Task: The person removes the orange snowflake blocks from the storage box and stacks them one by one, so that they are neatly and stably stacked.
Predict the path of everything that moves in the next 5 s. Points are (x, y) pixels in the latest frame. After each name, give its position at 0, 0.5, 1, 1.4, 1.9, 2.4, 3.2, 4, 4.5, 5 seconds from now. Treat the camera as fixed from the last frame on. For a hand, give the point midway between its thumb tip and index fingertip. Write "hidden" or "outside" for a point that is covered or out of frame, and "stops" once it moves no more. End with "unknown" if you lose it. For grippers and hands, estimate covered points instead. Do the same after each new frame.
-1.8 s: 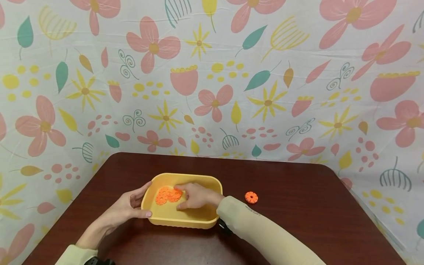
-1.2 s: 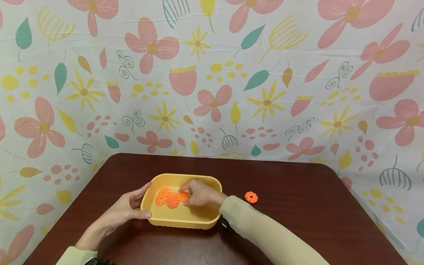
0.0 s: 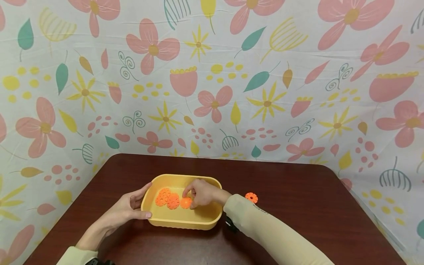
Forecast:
orange snowflake block: (186, 202) (185, 203) (186, 202) (186, 203) (187, 200) (194, 195) (214, 186) (233, 184) (243, 188) (253, 193)
right hand: (194, 204) (193, 204) (195, 204) (194, 205) (194, 202) (201, 197) (220, 188) (240, 186) (250, 189) (260, 194)

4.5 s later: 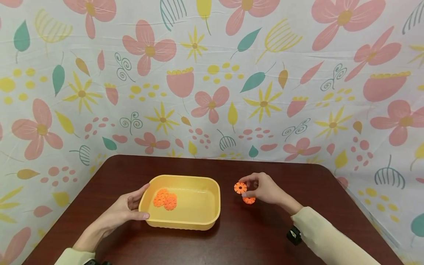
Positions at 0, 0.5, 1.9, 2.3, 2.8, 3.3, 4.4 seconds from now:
orange snowflake block: (240, 188) (250, 192) (249, 197) stops
right hand: (248, 189) (257, 193) (256, 198) (256, 197) (256, 195) (245, 190) (208, 194)

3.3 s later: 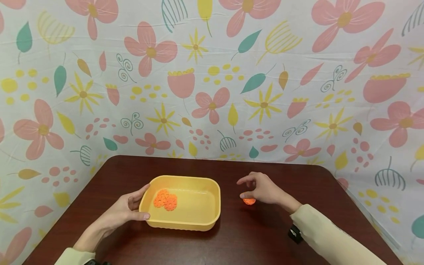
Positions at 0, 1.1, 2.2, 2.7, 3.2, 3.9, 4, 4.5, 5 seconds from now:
right hand: (245, 191) (208, 194) (186, 202) (183, 203) (179, 205) (178, 208) (179, 209) (182, 207) (183, 206)

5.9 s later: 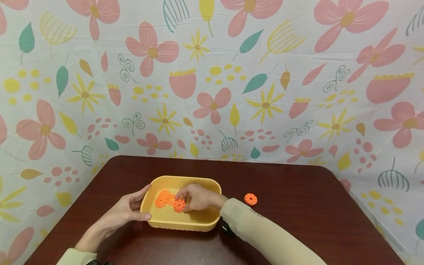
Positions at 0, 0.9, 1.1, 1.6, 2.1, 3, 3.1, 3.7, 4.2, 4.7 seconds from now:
orange snowflake block: (180, 205) (178, 203) (179, 201) (192, 193) (204, 191) (234, 190) (236, 190) (248, 192) (253, 194) (252, 195)
right hand: (186, 207) (185, 205) (187, 203) (199, 194) (211, 191) (241, 191) (244, 191) (256, 193) (261, 194) (260, 196)

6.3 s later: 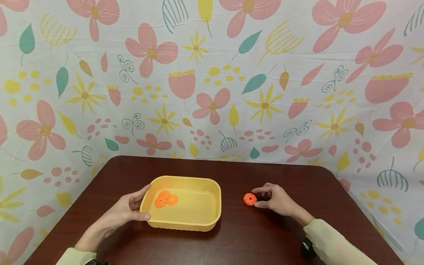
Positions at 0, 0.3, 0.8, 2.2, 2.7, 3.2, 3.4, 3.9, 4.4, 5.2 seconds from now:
right hand: (260, 198) (260, 198) (260, 197) (207, 185) (189, 194) (183, 200) (182, 201) (179, 203) (179, 207) (178, 207)

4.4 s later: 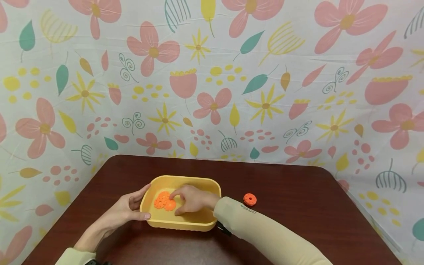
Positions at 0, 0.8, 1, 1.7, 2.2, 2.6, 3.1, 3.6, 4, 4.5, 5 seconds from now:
orange snowflake block: (170, 205) (172, 206) (174, 205) (176, 204) (178, 205) (181, 205) (185, 201) (198, 193) (213, 188) (236, 187) (252, 192)
right hand: (179, 207) (178, 207) (181, 207) (186, 204) (185, 207) (188, 207) (193, 203) (205, 195) (220, 190) (245, 189) (260, 194)

